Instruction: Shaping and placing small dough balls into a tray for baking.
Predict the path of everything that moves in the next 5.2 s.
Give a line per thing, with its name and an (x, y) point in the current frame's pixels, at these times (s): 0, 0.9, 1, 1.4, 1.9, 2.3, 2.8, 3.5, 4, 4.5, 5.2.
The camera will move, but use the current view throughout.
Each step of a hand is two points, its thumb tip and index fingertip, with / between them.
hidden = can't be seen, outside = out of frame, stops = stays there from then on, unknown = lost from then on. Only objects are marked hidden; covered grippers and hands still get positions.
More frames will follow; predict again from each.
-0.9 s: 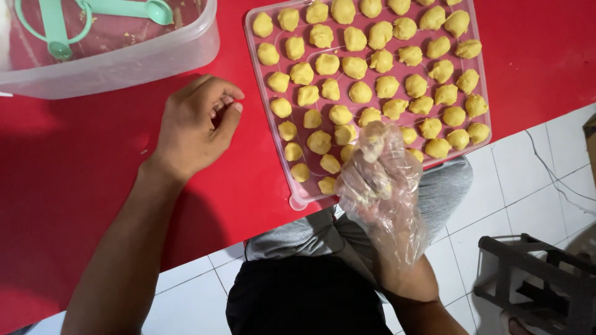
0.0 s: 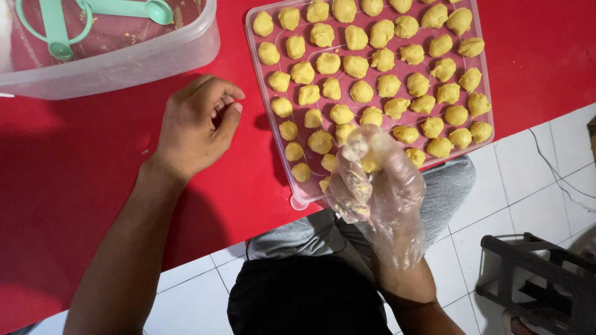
small yellow dough ball: (371, 163) (373, 157) (366, 159) (350, 173) (361, 173) (377, 186) (381, 183) (371, 169) (364, 160) (380, 187) (326, 197)
right hand: (390, 135)/(354, 164) (371, 154)/(345, 161) (354, 162)/(338, 152) (321, 188)/(319, 159) (338, 198)/(333, 189) (384, 164)/(364, 182) (403, 162)/(374, 185) (404, 138)/(378, 183) (410, 141)/(370, 180) (388, 163)/(380, 199) (323, 191)/(309, 180)

